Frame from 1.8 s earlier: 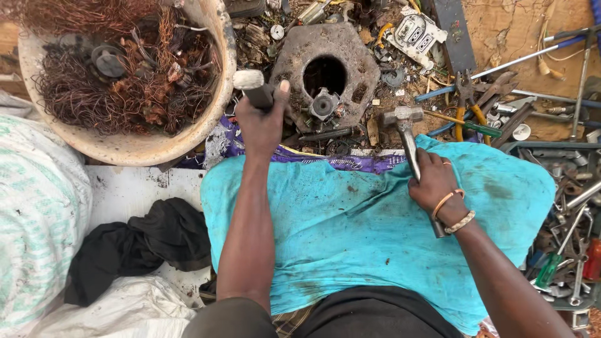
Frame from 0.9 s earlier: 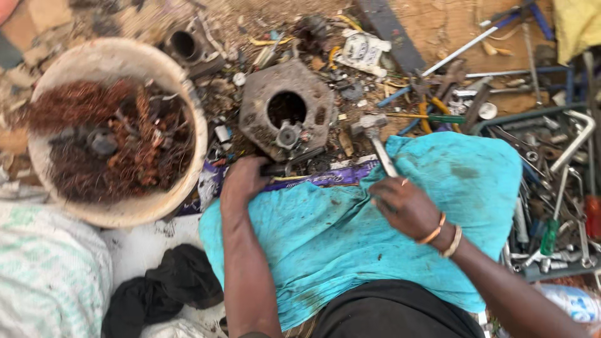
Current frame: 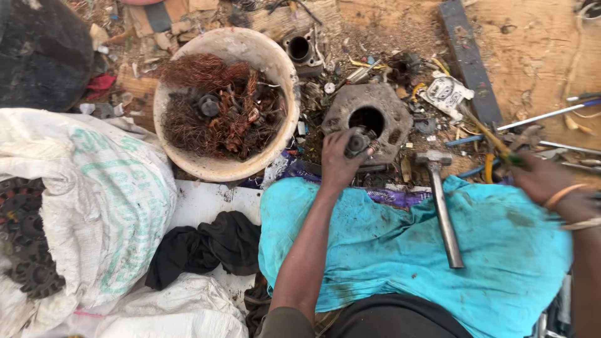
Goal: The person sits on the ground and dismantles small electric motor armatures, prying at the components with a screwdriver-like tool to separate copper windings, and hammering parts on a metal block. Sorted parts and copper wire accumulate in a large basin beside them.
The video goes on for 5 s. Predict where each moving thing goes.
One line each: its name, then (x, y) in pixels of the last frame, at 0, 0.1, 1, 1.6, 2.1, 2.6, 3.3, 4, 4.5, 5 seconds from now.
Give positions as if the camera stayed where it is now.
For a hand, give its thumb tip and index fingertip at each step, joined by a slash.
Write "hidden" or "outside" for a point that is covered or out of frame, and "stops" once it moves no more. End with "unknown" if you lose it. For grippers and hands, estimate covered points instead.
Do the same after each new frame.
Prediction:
small grey motor part with copper windings: (359, 144) (355, 140) (224, 114) (227, 107) (224, 106) (236, 105) (223, 102) (223, 102) (221, 110) (213, 108)
green-handled screwdriver with yellow shaft: (492, 139) (461, 139) (283, 100) (284, 114) (279, 113) (279, 113) (284, 117) (272, 101) (284, 91) (270, 106)
left hand: (371, 152)/(356, 128) (369, 149)/(350, 124) (216, 116)/(229, 107) (225, 110)/(231, 108) (225, 108)/(229, 105) (232, 107)/(236, 110) (229, 107)/(231, 107) (231, 105)/(230, 107) (221, 116)/(222, 109) (211, 109)/(221, 106)
right hand: (505, 166)/(509, 157) (452, 167)/(456, 161) (307, 124)/(310, 101) (317, 134)/(310, 114) (314, 132)/(304, 113) (314, 135)/(302, 116) (314, 142)/(310, 124) (305, 117)/(298, 103) (318, 98)/(311, 89) (309, 125)/(298, 106)

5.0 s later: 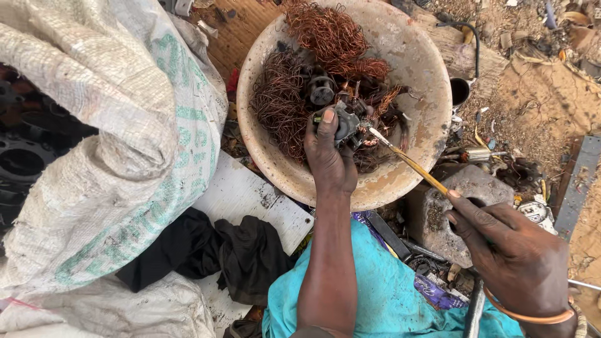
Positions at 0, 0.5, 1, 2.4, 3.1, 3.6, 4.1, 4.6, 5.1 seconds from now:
small grey motor part with copper windings: (346, 126) (352, 127) (361, 131) (370, 153) (362, 145) (368, 151) (363, 139) (362, 145) (356, 135)
green-handled screwdriver with yellow shaft: (423, 173) (428, 170) (432, 170) (454, 168) (447, 188) (454, 179) (438, 188) (450, 166) (418, 177)
left hand: (329, 114)/(330, 110) (338, 121)/(332, 109) (355, 128)/(345, 118) (365, 138)/(362, 125) (355, 132)/(356, 124) (359, 137)/(361, 127) (354, 130)/(335, 118) (359, 131)/(354, 125) (343, 129)/(328, 116)
right hand: (453, 224)/(455, 195) (462, 225)/(451, 196) (481, 232)/(456, 195) (503, 176)/(484, 166) (488, 217)/(478, 206) (501, 192)/(487, 182) (467, 219)/(456, 204) (502, 187)/(489, 178) (446, 212)/(438, 194)

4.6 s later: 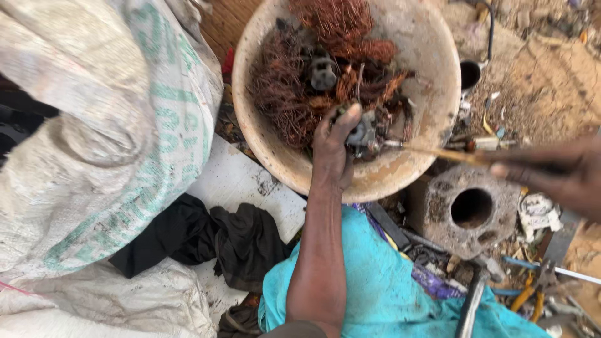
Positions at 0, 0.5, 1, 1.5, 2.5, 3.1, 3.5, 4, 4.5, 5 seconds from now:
small grey motor part with copper windings: (361, 131) (355, 121) (365, 130) (356, 135) (355, 121) (357, 125) (356, 119) (360, 118) (370, 122) (370, 117)
green-handled screwdriver with yellow shaft: (453, 155) (418, 166) (457, 162) (449, 156) (404, 189) (418, 190) (448, 172) (444, 170) (453, 161) (459, 168)
left hand: (357, 116)/(353, 110) (341, 114)/(327, 100) (355, 121)/(352, 101) (348, 113)/(357, 108) (345, 110)/(338, 92) (345, 112)/(351, 99) (342, 106)/(347, 95) (349, 110)/(344, 93) (358, 116)/(354, 97) (354, 109)/(344, 93)
right hand: (505, 178)/(492, 169) (445, 203)/(438, 184) (498, 189)/(490, 174) (491, 172)/(469, 164) (421, 208)/(405, 195) (441, 221)/(433, 202) (477, 212)/(476, 194) (475, 223)/(477, 196) (508, 216)/(474, 179) (522, 244)/(491, 194)

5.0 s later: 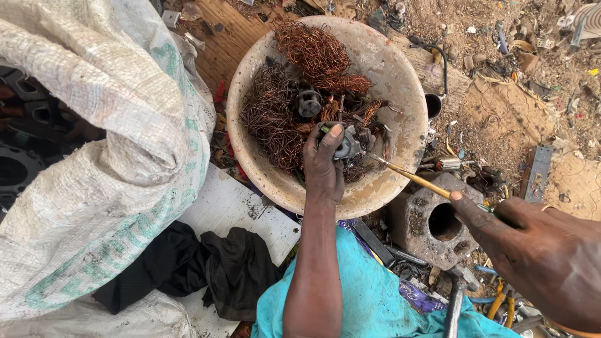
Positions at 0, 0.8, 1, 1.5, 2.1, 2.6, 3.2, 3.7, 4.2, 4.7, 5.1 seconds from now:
small grey motor part with copper windings: (348, 144) (351, 148) (352, 154) (349, 150) (355, 150) (356, 151) (355, 153) (355, 154) (354, 156) (346, 151) (343, 149)
green-handled screwdriver with yellow shaft: (429, 186) (430, 176) (445, 170) (434, 185) (411, 197) (438, 184) (458, 174) (458, 173) (460, 173) (445, 176) (420, 187)
left hand: (335, 137)/(323, 122) (346, 138)/(339, 125) (350, 142)/(339, 127) (341, 135)/(341, 133) (343, 138)/(335, 126) (348, 143)/(342, 129) (348, 145)/(343, 130) (350, 145)/(347, 131) (352, 145)/(350, 133) (338, 142)/(339, 130) (334, 141)/(328, 126)
right hand: (489, 250)/(458, 207) (485, 217)/(462, 191) (483, 184)/(468, 175) (478, 207)/(467, 201) (435, 223)/(426, 208) (468, 215)/(466, 201) (506, 196)/(494, 179) (497, 198)/(487, 175) (511, 191)/(501, 176) (487, 191)/(481, 185) (455, 209)/(441, 206)

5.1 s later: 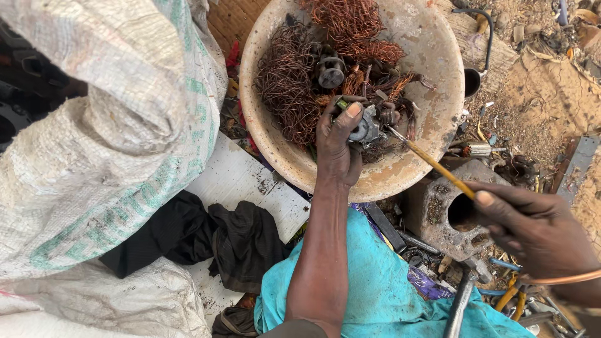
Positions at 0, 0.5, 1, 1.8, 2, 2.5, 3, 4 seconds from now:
small grey motor part with copper windings: (364, 126) (374, 128) (361, 125) (361, 116) (360, 113) (360, 111) (367, 113) (366, 117)
green-handled screwdriver with yellow shaft: (445, 173) (421, 179) (440, 158) (428, 185) (425, 186) (421, 185) (424, 180) (428, 178)
left hand: (355, 116)/(349, 99) (365, 125)/(359, 106) (349, 114)/(349, 102) (336, 98)/(353, 92) (333, 97)/(358, 90) (333, 97)/(364, 88) (341, 99)/(370, 87) (334, 104)/(371, 85)
right hand: (482, 199)/(466, 194) (445, 205)/(426, 191) (464, 195)/(462, 171) (450, 225)/(451, 204) (447, 229)/(451, 208) (440, 222)/(443, 201) (445, 219)/(447, 201) (443, 216)/(445, 195)

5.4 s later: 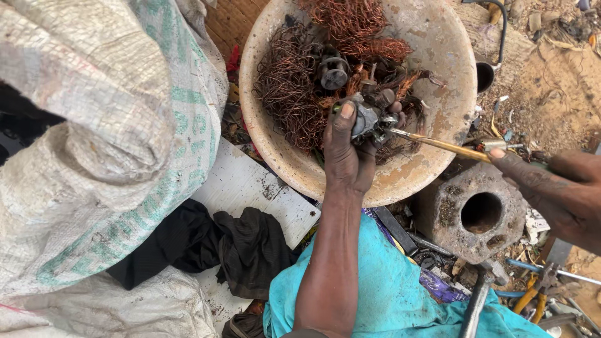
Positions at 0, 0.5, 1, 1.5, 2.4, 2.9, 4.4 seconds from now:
small grey motor part with copper windings: (369, 120) (352, 115) (367, 119) (368, 114) (368, 115) (374, 122) (367, 129)
green-handled screwdriver with yellow shaft: (456, 149) (431, 164) (455, 154) (439, 150) (450, 128) (443, 150) (429, 149)
left hand: (350, 108)/(365, 95) (317, 108)/(347, 80) (356, 110)/(358, 96) (353, 109)/(361, 100) (343, 103)/(370, 94) (359, 106)/(359, 132) (354, 109)/(356, 113)
right hand: (515, 194)/(488, 160) (458, 204)/(453, 178) (506, 196)/(477, 163) (488, 208)/(450, 171) (503, 162)/(462, 143) (482, 179)/(458, 154) (468, 175)/(440, 150)

